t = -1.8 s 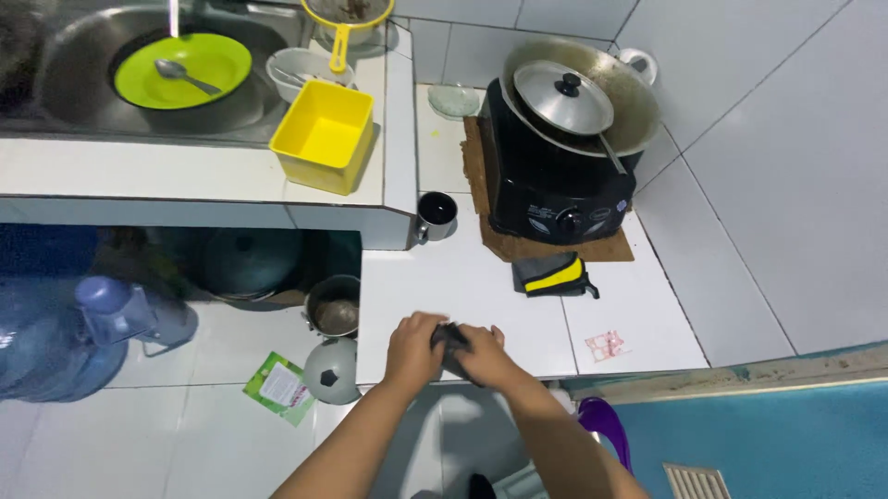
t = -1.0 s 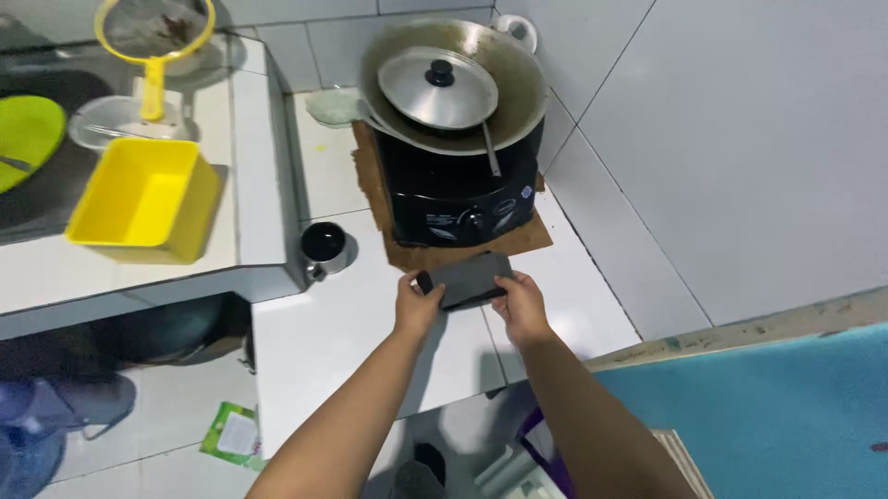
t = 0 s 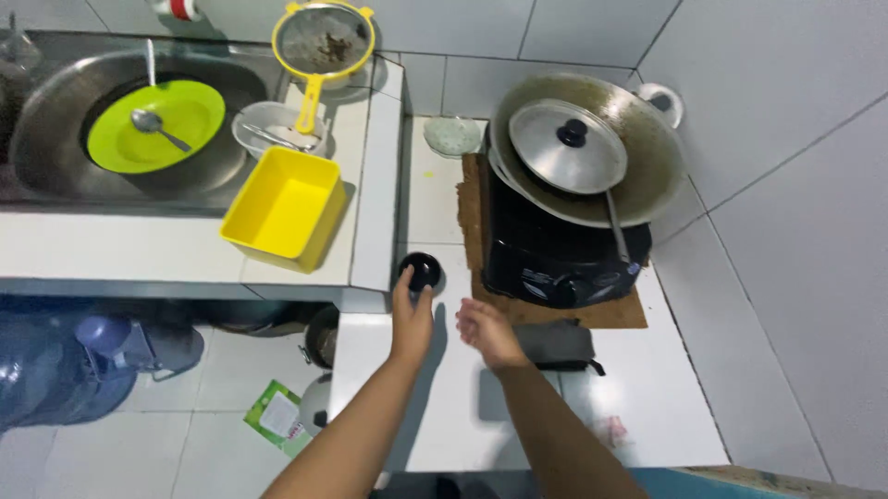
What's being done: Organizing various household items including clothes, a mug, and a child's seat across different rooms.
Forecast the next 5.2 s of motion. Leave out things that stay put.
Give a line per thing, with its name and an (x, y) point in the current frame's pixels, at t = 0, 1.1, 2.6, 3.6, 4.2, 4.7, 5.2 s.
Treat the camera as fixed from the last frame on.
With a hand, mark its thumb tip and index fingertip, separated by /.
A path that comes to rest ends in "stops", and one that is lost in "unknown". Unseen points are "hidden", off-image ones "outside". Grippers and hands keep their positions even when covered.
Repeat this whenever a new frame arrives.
metal mug with dark interior: (419, 273) (432, 284) outside outside outside outside outside
left hand: (429, 292)/(412, 271) (432, 322)/(428, 303) outside outside outside outside outside
right hand: (466, 310)/(462, 301) (437, 305)/(423, 308) outside outside/(9, 47) (23, 69)/(30, 85) (7, 89)/(25, 98) (17, 75)/(28, 65)

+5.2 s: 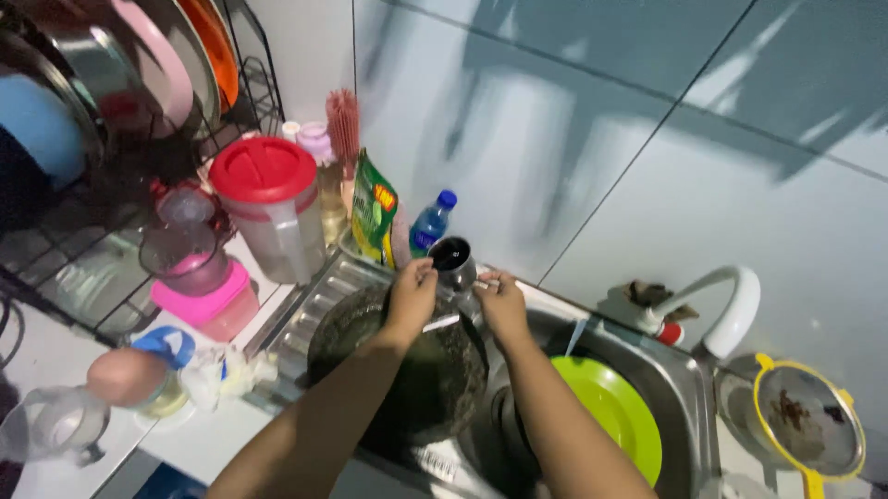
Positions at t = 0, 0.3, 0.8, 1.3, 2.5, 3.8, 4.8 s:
left hand: (433, 272)/(430, 261) (434, 274)/(433, 260) (329, 382)/(330, 367) outside outside outside outside
right hand: (475, 289)/(481, 280) (487, 283)/(492, 278) (438, 354)/(440, 352) (457, 498)/(458, 497) outside outside outside

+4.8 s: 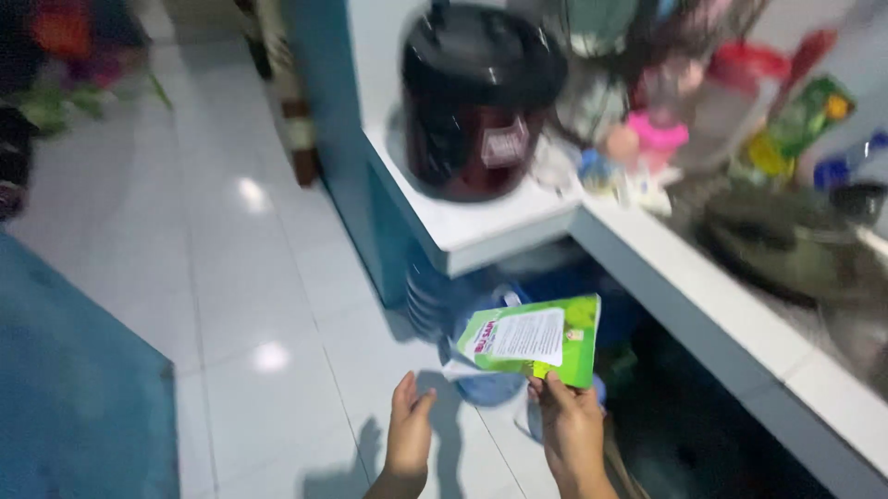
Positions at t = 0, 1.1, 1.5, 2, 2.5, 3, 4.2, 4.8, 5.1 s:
green children's book: (531, 338) (275, 125) (190, 121) (171, 59) (70, 8) outside outside outside outside
left hand: (429, 395)/(412, 375) (203, 155)/(199, 137) (106, 161)/(126, 141) (99, 70)/(108, 82) (52, 30)/(31, 21) outside outside outside outside
right hand: (556, 373)/(555, 361) (357, 189)/(346, 174) (283, 150)/(271, 141) (223, 92)/(227, 87) (105, 56)/(61, 35) (59, 6)/outside outside outside outside

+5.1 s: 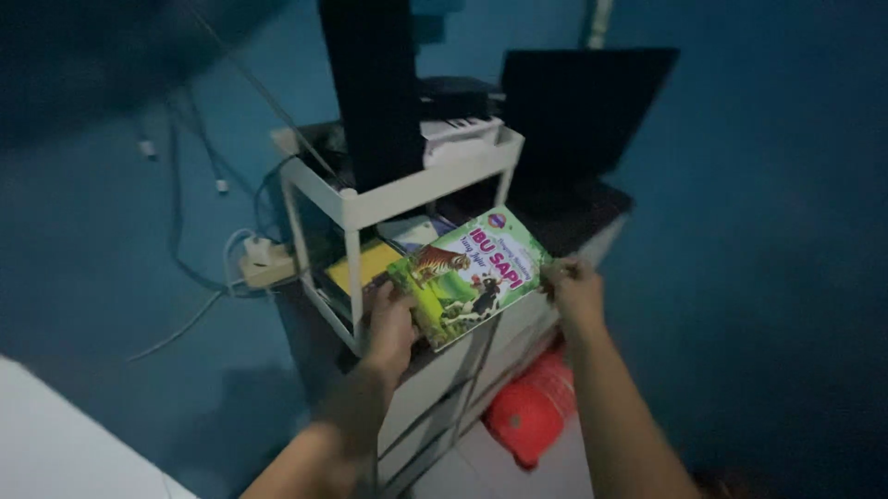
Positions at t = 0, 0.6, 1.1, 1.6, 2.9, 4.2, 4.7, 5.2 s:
green children's book: (472, 274) (434, 233) (426, 210) (425, 207) hidden hidden hidden hidden
left hand: (409, 297)/(393, 280) (386, 243)/(375, 231) (382, 228)/(377, 211) (333, 219)/(333, 210) outside outside outside outside
right hand: (550, 267)/(551, 267) (477, 224)/(475, 221) (461, 222)/(474, 205) (432, 191)/(430, 186) (16, 251)/(18, 237) outside outside/(1, 22) outside

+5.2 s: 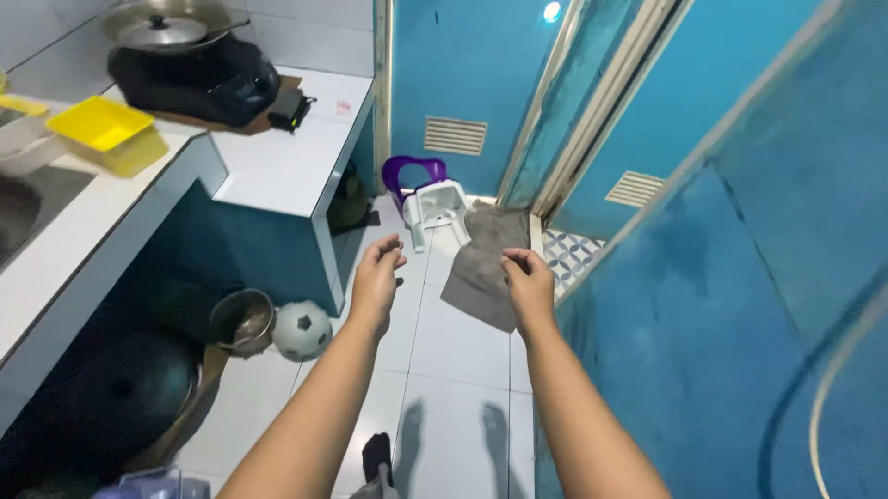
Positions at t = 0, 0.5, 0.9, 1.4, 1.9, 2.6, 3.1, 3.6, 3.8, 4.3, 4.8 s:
purple and white child's chair: (427, 201) (427, 201) (427, 201) (427, 201) (427, 201) (449, 188) (443, 186) (456, 180) (463, 168) (489, 146) (512, 122)
left hand: (395, 243)/(399, 230) (438, 153)/(440, 149) (446, 112)/(446, 113) (431, 118)/(430, 120) (428, 144)/(428, 148) (424, 163)/(417, 165) (423, 169)/(415, 172) (433, 161)/(429, 163) (441, 145)/(435, 148) (480, 124)/(482, 127) (531, 91)/(535, 100)
right hand: (504, 253)/(504, 247) (524, 170)/(524, 167) (515, 123)/(513, 122) (483, 119)/(482, 121) (460, 151)/(462, 151) (438, 177)/(433, 163) (437, 179)/(437, 181) (457, 178)/(457, 179) (464, 168)/(465, 169) (490, 129)/(491, 129) (517, 107)/(521, 104)

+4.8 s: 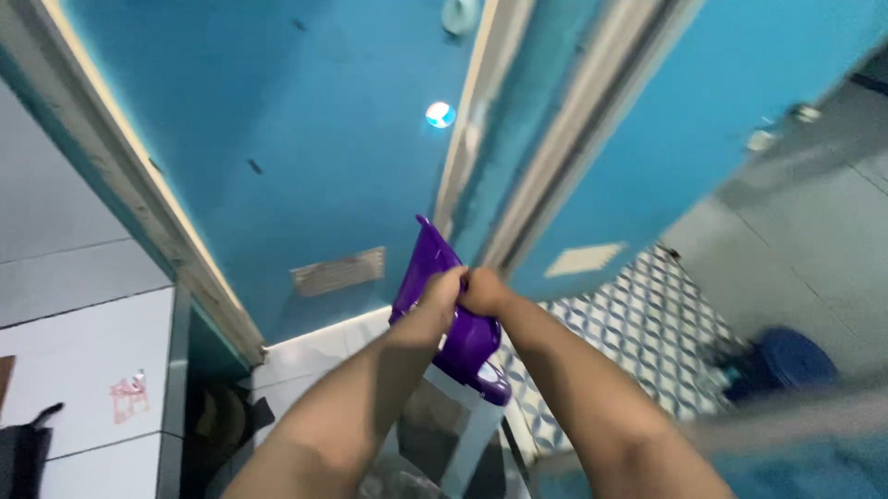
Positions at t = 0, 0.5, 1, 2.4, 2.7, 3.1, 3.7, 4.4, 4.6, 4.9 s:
purple and white child's chair: (455, 333) (481, 333) (503, 320) outside outside outside hidden hidden hidden hidden
left hand: (464, 265)/(473, 272) (503, 247)/(495, 247) (518, 249)/(503, 245) outside outside outside unknown
right hand: (452, 298)/(455, 284) (525, 293)/(517, 296) (611, 360)/(641, 359) outside outside unknown

